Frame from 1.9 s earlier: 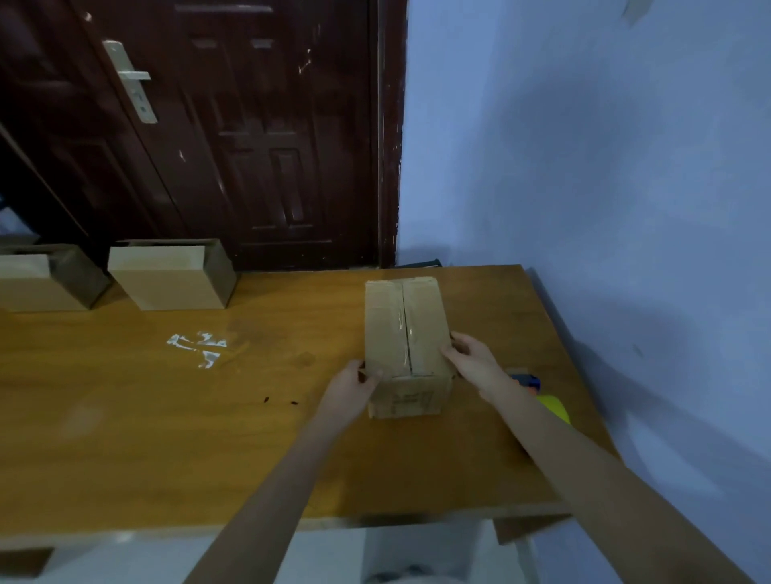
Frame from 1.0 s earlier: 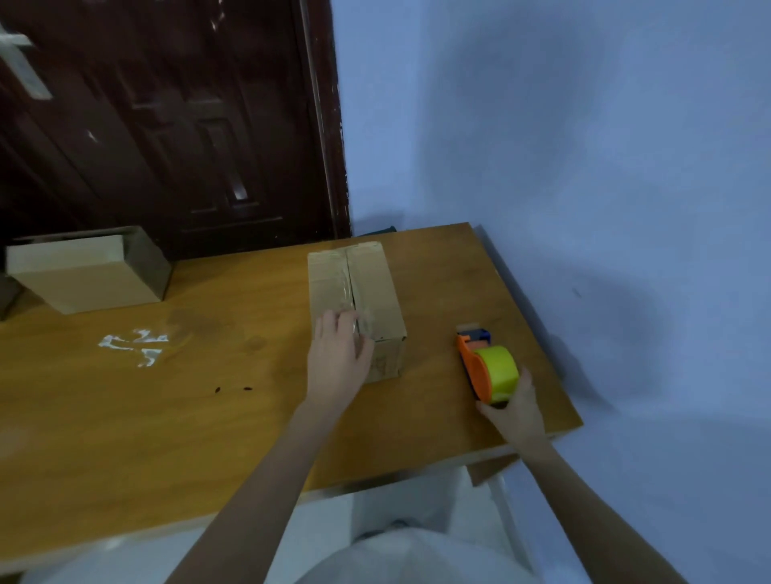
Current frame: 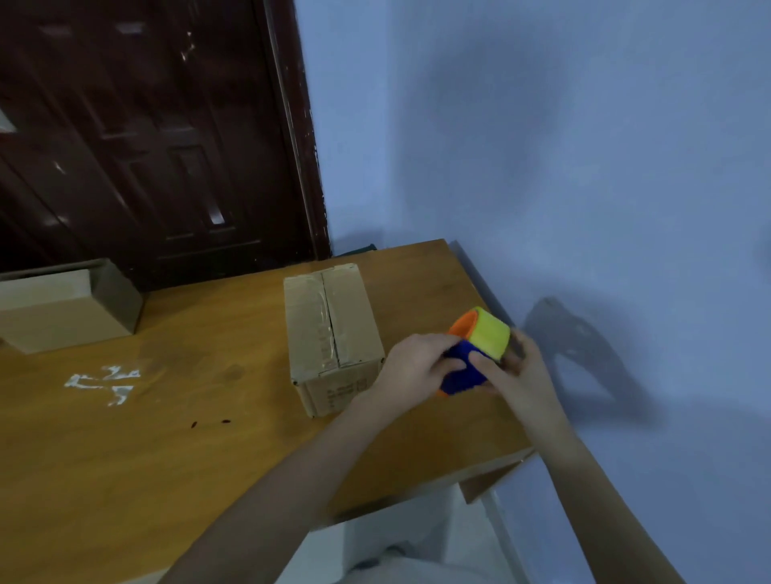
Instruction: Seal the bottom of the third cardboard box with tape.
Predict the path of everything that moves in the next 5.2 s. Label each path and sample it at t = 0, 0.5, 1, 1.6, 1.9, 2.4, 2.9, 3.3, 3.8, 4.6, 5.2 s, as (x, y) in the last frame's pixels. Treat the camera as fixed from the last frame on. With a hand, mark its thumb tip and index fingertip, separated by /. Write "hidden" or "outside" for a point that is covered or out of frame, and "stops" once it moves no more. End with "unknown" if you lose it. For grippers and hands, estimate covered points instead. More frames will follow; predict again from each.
blue and orange tape dispenser: (473, 350) (411, 333) (380, 311) (333, 324) (336, 332) (332, 343) (325, 350) (358, 325) (373, 329) (377, 328) (380, 329)
left hand: (460, 356)/(462, 350) (430, 281)/(440, 288) (339, 313)/(356, 330) (338, 335)/(349, 339) (339, 337)/(350, 340) (322, 346)/(328, 360) (291, 363)/(297, 375) (231, 357)/(244, 377) (264, 360)/(263, 381) (273, 365)/(268, 381) (288, 369)/(290, 379)
right hand: (469, 356)/(496, 324) (407, 355)/(412, 307) (405, 309)/(423, 285) (379, 313)/(406, 292) (384, 319)/(408, 298) (365, 330)/(403, 306) (368, 326)/(396, 307) (384, 315)/(420, 290) (395, 325)/(428, 298) (384, 339)/(407, 312) (383, 337)/(404, 311)

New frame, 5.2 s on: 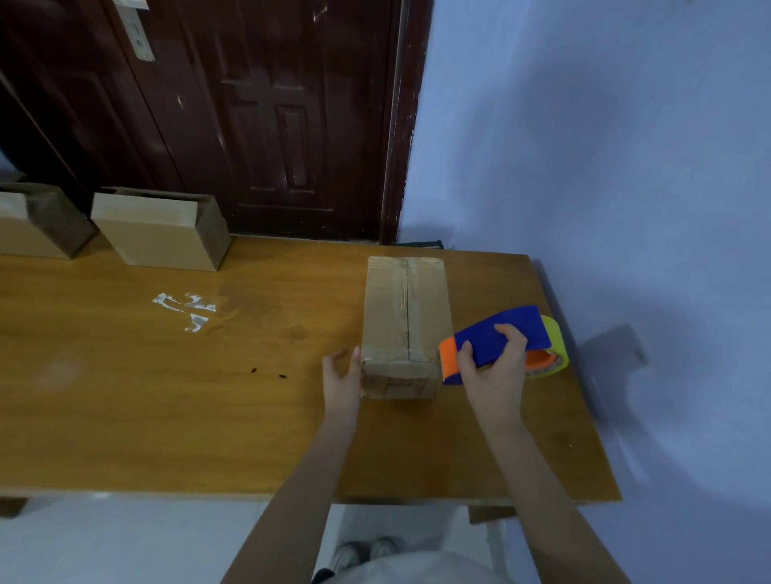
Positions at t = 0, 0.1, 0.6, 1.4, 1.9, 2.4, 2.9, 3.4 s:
blue and orange tape dispenser: (504, 346) (503, 346) (504, 346) (493, 357) (512, 350) (535, 355) (506, 352) (485, 379)
left hand: (357, 347)/(355, 357) (357, 351)/(353, 372) (363, 352)/(357, 349) (390, 385)/(406, 350) (382, 394)/(407, 352) (381, 391)/(408, 349) (395, 384)/(412, 349) (397, 384)/(410, 352)
right hand: (463, 344)/(492, 324) (464, 343)/(492, 324) (464, 342)/(493, 324) (472, 343)/(504, 336) (511, 333)/(541, 334) (518, 343)/(552, 333) (474, 342)/(500, 325) (453, 380)/(469, 354)

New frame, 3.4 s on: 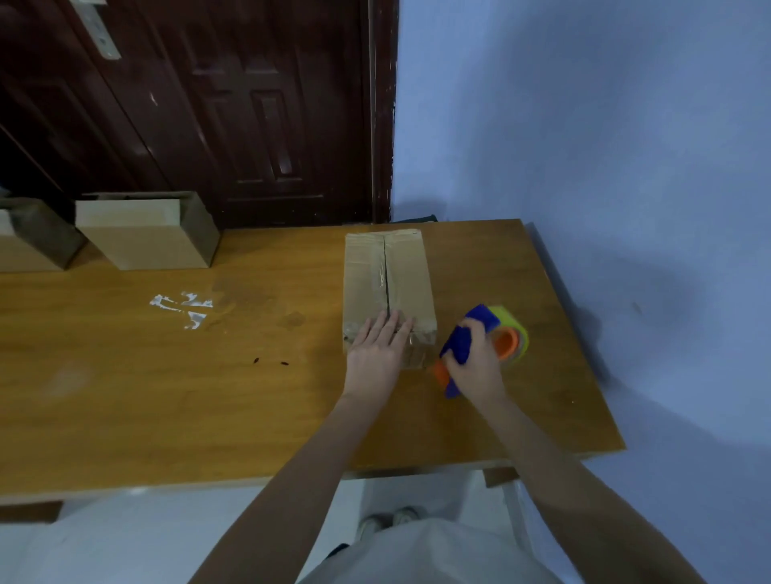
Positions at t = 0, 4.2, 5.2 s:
blue and orange tape dispenser: (482, 346) (533, 383) (533, 383)
left hand: (395, 358)/(405, 326) (348, 338)/(343, 324) (355, 358)/(343, 355)
right hand: (451, 349)/(464, 322) (445, 323)/(436, 314) (434, 356)/(436, 347)

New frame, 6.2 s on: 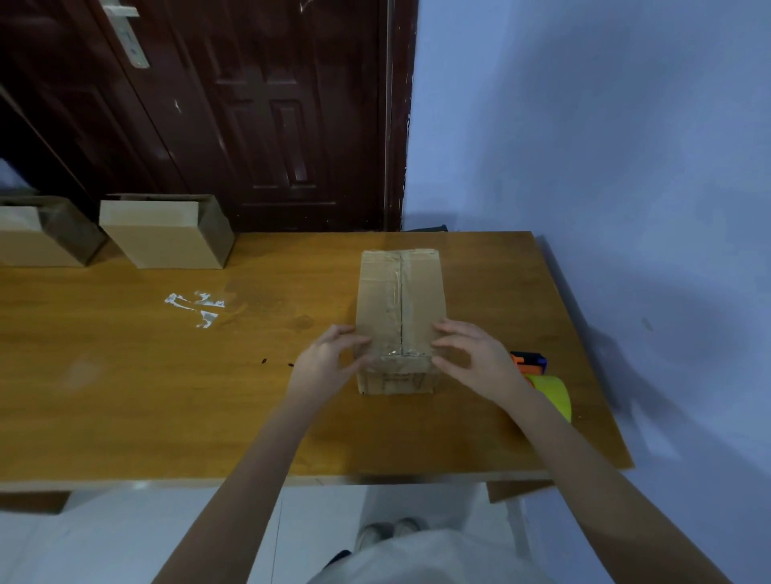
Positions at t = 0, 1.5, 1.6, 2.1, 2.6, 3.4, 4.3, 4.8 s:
left hand: (370, 354)/(367, 334) (386, 360)/(365, 349) (376, 360)/(364, 349) (351, 360)/(368, 344) (385, 373)/(376, 349) (355, 365)/(368, 352) (379, 347)/(371, 352) unknown
right hand: (434, 360)/(430, 344) (413, 362)/(428, 349) (424, 364)/(431, 350) (442, 362)/(429, 350) (413, 378)/(429, 350) (442, 368)/(429, 354) (434, 267)/(439, 258) unknown

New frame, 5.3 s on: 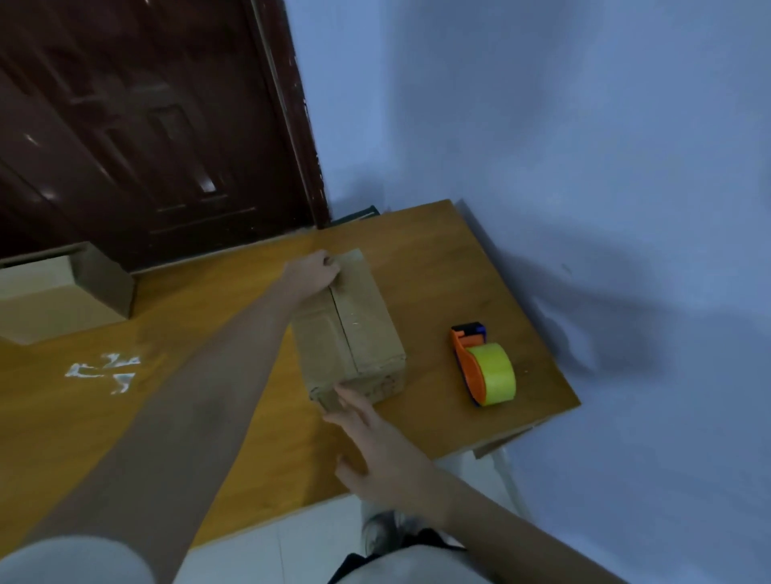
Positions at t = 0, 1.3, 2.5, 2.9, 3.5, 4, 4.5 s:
closed cardboard box: (347, 330) (335, 342) stops
blue and orange tape dispenser: (483, 365) (457, 338) (349, 345) (354, 347) (362, 360) (365, 351) (373, 353)
left hand: (334, 263)/(325, 260) (420, 364)/(405, 324) (316, 337)/(318, 339) (340, 339)/(322, 335) (334, 335)/(318, 340) (279, 333)/(268, 337) (281, 322)/(266, 322)
right hand: (335, 452)/(322, 410) (461, 375)/(487, 369) (354, 383)/(376, 352) (349, 385)/(375, 351) (358, 397)/(383, 366) (385, 373)/(406, 357) (400, 372)/(418, 349)

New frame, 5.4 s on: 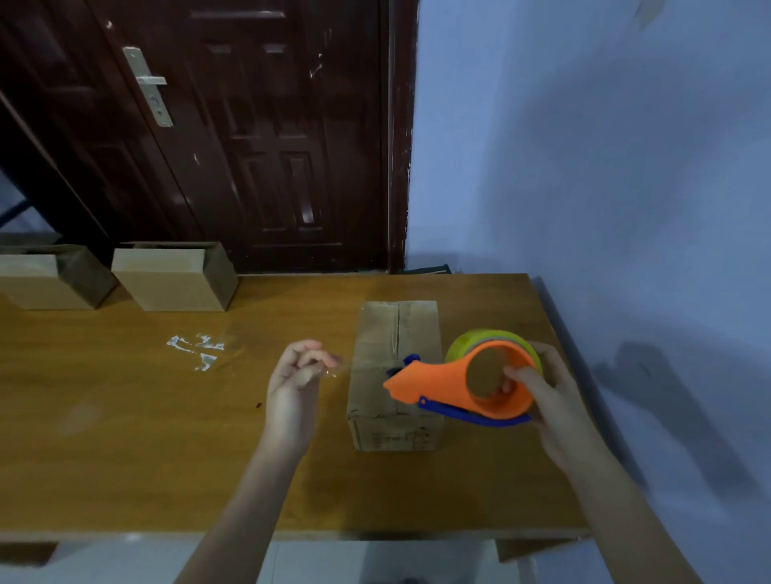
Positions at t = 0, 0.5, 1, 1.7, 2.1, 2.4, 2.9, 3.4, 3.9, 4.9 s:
blue and orange tape dispenser: (466, 378) (465, 369) (445, 346) (467, 360) (483, 371) (486, 376) (467, 411) (468, 400) (498, 405) (490, 395)
left hand: (322, 367)/(323, 349) (410, 379)/(382, 342) (409, 353)/(393, 361) (419, 366)/(404, 383) (407, 391)/(418, 395) (373, 388)/(377, 390) (342, 390)/(346, 414) (325, 390)/(319, 401) (331, 387)/(329, 398) (337, 397)/(335, 406)
right hand: (499, 369)/(507, 351) (502, 352)/(507, 358) (465, 359)/(500, 309) (432, 373)/(465, 320) (482, 360)/(511, 337) (487, 368)/(523, 346) (433, 414)/(486, 387) (445, 392)/(495, 375) (456, 408)/(503, 385) (438, 408)/(460, 381)

